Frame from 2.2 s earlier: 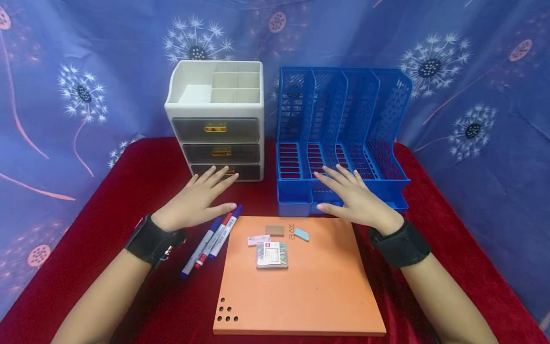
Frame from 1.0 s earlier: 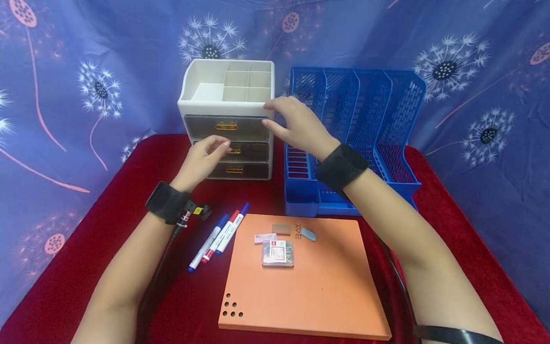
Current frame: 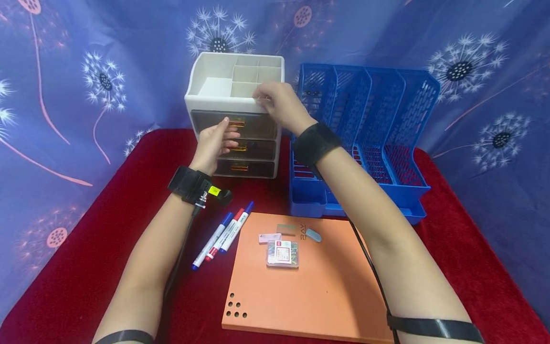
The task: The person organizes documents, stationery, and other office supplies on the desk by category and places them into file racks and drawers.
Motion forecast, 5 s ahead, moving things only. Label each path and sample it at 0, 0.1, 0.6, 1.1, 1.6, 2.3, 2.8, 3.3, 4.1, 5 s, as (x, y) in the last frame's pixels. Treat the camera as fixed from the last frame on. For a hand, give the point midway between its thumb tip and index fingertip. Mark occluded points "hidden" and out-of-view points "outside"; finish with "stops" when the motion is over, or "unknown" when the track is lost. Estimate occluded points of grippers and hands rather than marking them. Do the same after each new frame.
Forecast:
translucent top drawer with gold handle: (235, 124) (235, 124) (237, 124) (238, 127) (234, 132) (233, 140) (231, 146) stops
left hand: (236, 123) (237, 122) (239, 122) (238, 127) (234, 137) (234, 149) (232, 157) (234, 162) (229, 170) (246, 215)

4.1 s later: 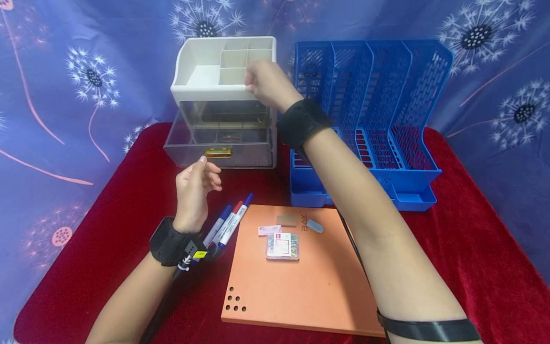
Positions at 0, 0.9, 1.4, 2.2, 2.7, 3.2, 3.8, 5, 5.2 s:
white marker with blue cap: (213, 230) (213, 230) (213, 230) (215, 234) (215, 234) (216, 234) (213, 231) (223, 215) (224, 214)
left hand: (216, 165) (240, 210) (227, 219) (222, 227) (225, 229) (227, 229) (224, 225) (229, 219) (229, 217)

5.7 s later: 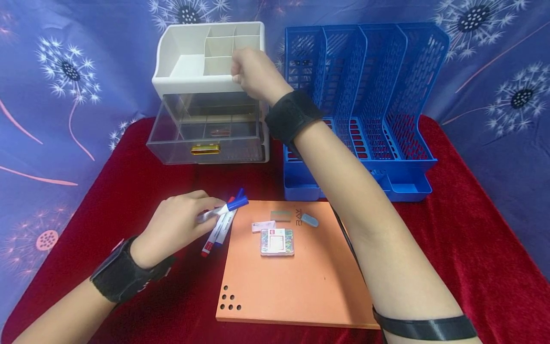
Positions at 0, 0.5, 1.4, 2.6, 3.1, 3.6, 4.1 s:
white marker with blue cap: (217, 212) (218, 207) (232, 186) (234, 168) (226, 146) (222, 119) (212, 110)
left hand: (223, 214) (226, 209) (235, 190) (239, 173) (228, 147) (223, 118) (214, 109)

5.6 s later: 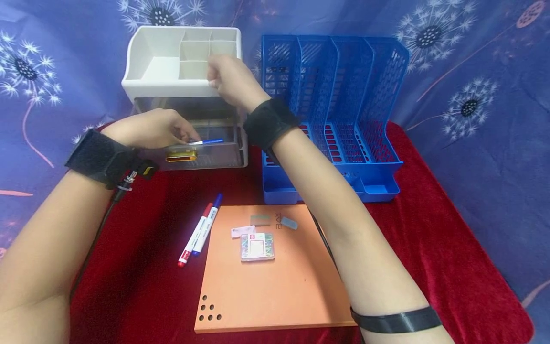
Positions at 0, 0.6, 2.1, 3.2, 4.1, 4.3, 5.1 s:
white marker with blue cap: (194, 143) (195, 143) (185, 160) stops
left hand: (195, 140) (196, 138) (213, 153) (227, 201) (206, 213) (205, 216) (207, 226)

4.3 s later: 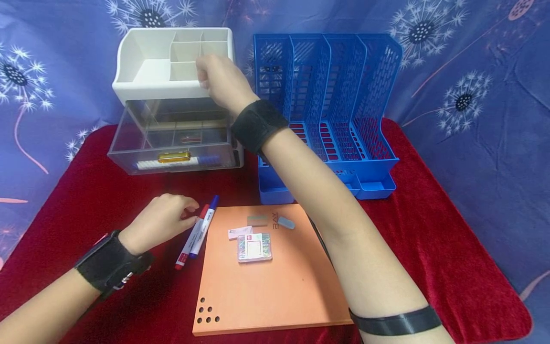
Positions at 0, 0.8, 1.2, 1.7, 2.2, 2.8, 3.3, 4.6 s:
white marker with red cap: (192, 237) (193, 236) (193, 237) (196, 237) (196, 229) (196, 222) (197, 219) (197, 209)
white marker with blue cap: (204, 226) (204, 226) (204, 226) (204, 226) (204, 226) (213, 225) (214, 220) (203, 205)
left hand: (200, 218) (202, 228) (203, 231) (205, 231) (203, 229) (203, 225) (202, 223) (198, 214)

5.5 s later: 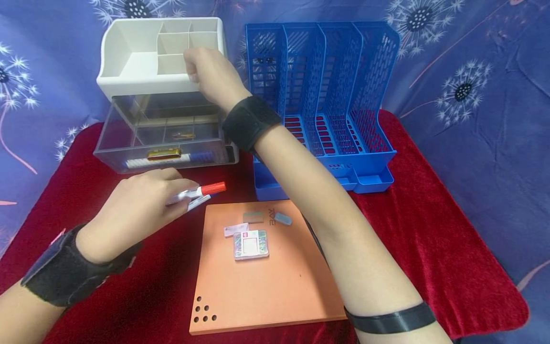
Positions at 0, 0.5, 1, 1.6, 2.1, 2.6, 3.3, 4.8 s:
white marker with red cap: (189, 194) (183, 180) (182, 171) (174, 155) (167, 138) (164, 133) (167, 124) (176, 131)
left hand: (194, 198) (187, 186) (186, 176) (176, 159) (169, 142) (167, 136) (171, 129) (177, 131)

